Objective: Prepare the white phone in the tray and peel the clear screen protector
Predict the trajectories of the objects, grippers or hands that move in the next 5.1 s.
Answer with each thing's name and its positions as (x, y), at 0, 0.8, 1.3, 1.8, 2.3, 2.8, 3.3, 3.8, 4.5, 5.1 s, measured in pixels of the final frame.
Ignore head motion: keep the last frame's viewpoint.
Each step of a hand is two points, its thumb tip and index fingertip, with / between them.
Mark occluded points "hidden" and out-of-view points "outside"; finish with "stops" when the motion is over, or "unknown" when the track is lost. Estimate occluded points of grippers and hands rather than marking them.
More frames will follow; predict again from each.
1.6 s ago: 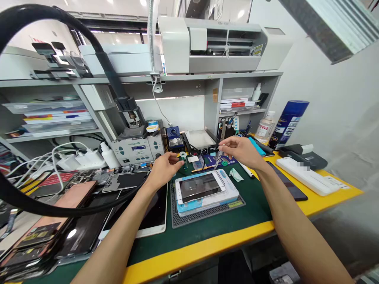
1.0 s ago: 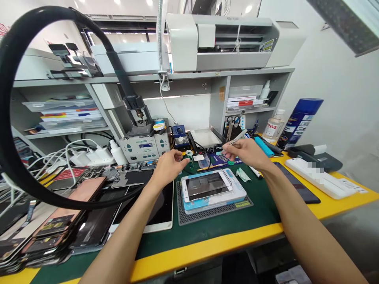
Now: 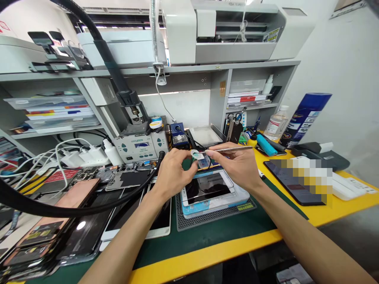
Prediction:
metal tweezers: (228, 150) (229, 150) (229, 149) (228, 149) (232, 149) (234, 144) (238, 143) (240, 142) (244, 140) (240, 145)
small green tape roll: (195, 155) (196, 155) (195, 154) (196, 155) (195, 155) (186, 154) stops
left hand: (195, 162)/(195, 158) (196, 164)/(197, 160) (196, 163)/(196, 160) (197, 163)/(197, 161) (196, 163)/(197, 160) (189, 158)/(186, 160) (189, 160)/(186, 160) (189, 161)/(185, 161) (191, 189)/(188, 175) (191, 191)/(188, 170)
right hand: (210, 152)/(209, 153) (210, 152)/(208, 153) (211, 151)/(210, 152) (210, 152)/(208, 153) (212, 150)/(210, 151) (217, 146)/(217, 148) (220, 144)/(219, 146) (222, 143)/(221, 145) (228, 142)/(227, 145) (227, 145)/(229, 148)

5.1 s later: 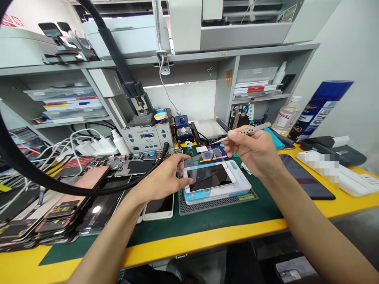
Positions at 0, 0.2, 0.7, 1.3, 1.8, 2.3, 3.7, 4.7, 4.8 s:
metal tweezers: (243, 133) (247, 131) (235, 130) (241, 140) (232, 145) (226, 146) (224, 148) stops
clear black-edged screen protector: (205, 171) (196, 157) (160, 137) (186, 154) (185, 156) (182, 156) (182, 159) (179, 159) (179, 159)
left hand: (193, 179)/(191, 160) (186, 171)/(184, 170) (173, 151)/(169, 143) (183, 160)/(189, 152) (180, 162)/(185, 160) (177, 162)/(183, 161) (176, 163)/(180, 162) (173, 160)/(178, 161) (172, 160)/(177, 161)
right hand: (229, 133)/(231, 138) (237, 131)/(239, 137) (227, 128)/(229, 142) (230, 133)/(237, 147) (221, 141)/(223, 151) (215, 142)/(216, 153) (214, 144)/(217, 156) (216, 147)/(212, 150) (216, 149)/(210, 149)

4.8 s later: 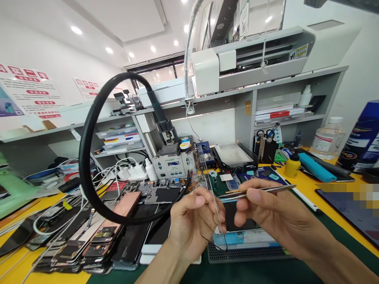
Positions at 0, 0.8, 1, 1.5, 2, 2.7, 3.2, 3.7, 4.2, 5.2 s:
metal tweezers: (257, 192) (260, 203) (261, 204) (261, 204) (261, 204) (261, 205) (274, 191) (261, 191) (257, 192) (256, 193)
left hand: (204, 199)/(209, 201) (202, 198)/(207, 206) (202, 198)/(208, 206) (203, 198)/(208, 206) (203, 198)/(208, 207) (203, 199)/(208, 209) (211, 193)/(213, 191) (214, 196)/(218, 194) (212, 196)/(216, 201) (211, 198)/(217, 203)
right hand: (250, 193)/(243, 192) (249, 205)/(243, 198) (248, 208)/(242, 200) (247, 208)/(241, 202) (246, 206)/(240, 201) (246, 208)/(242, 203) (263, 190)/(259, 188) (251, 188)/(252, 190) (250, 190)/(249, 190) (251, 192)/(250, 193)

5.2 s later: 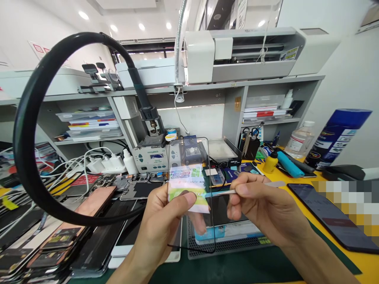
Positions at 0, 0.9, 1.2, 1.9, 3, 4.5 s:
metal tweezers: (244, 189) (244, 189) (243, 190) (243, 190) (245, 191) (258, 184)
clear black-edged screen protector: (190, 193) (190, 194) (190, 194) (190, 194) (190, 195) (197, 209)
left hand: (196, 194)/(202, 201) (196, 195)/(202, 200) (196, 195)/(202, 202) (197, 194)/(202, 202) (197, 195)/(202, 201) (193, 201)/(193, 209)
right hand: (240, 188)/(238, 189) (239, 188)/(238, 190) (239, 189)/(237, 189) (239, 190)/(238, 190) (239, 191)/(238, 191) (237, 183)/(237, 170)

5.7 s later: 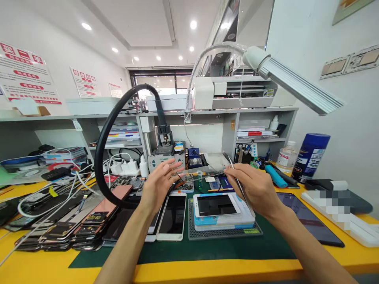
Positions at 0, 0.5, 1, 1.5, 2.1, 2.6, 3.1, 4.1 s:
metal tweezers: (237, 180) (232, 193) (277, 214) (248, 258) (224, 240) (219, 232) (218, 231) (217, 230)
clear black-edged screen protector: (200, 170) (195, 178) (176, 180) (198, 194) (199, 198) (198, 202) stops
left hand: (169, 165)/(176, 160) (184, 181)/(175, 171) (166, 181)/(163, 178) (182, 200)/(180, 197) (181, 205)/(178, 197) (181, 207)/(177, 198) stops
right hand: (230, 176)/(225, 173) (223, 183)/(218, 179) (250, 194)/(247, 184) (218, 232)/(218, 221) (213, 228)/(214, 222) (213, 224)/(211, 221) stops

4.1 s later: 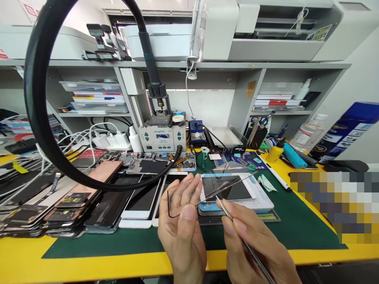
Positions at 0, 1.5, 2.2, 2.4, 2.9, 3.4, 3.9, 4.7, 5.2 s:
metal tweezers: (245, 241) (254, 249) (246, 246) (245, 246) (245, 248) (247, 248) (247, 248) (245, 247) (227, 193)
clear black-edged screen protector: (208, 192) (207, 185) (203, 192) (203, 192) (202, 193) (203, 192) (203, 191) (203, 190) (203, 187)
left hand: (184, 202)/(177, 184) (181, 192)/(179, 185) (185, 198)/(175, 185) (185, 198)/(176, 185) (185, 198)/(176, 186) (184, 199)/(176, 187) (183, 199)/(175, 187) stops
right hand: (231, 221)/(234, 227) (223, 212)/(231, 214) (222, 222)/(229, 223) (222, 221)/(229, 224) (223, 219)/(228, 225) (222, 222)/(230, 224) (222, 219)/(230, 221) (223, 220)/(228, 223) (234, 197)/(229, 200)

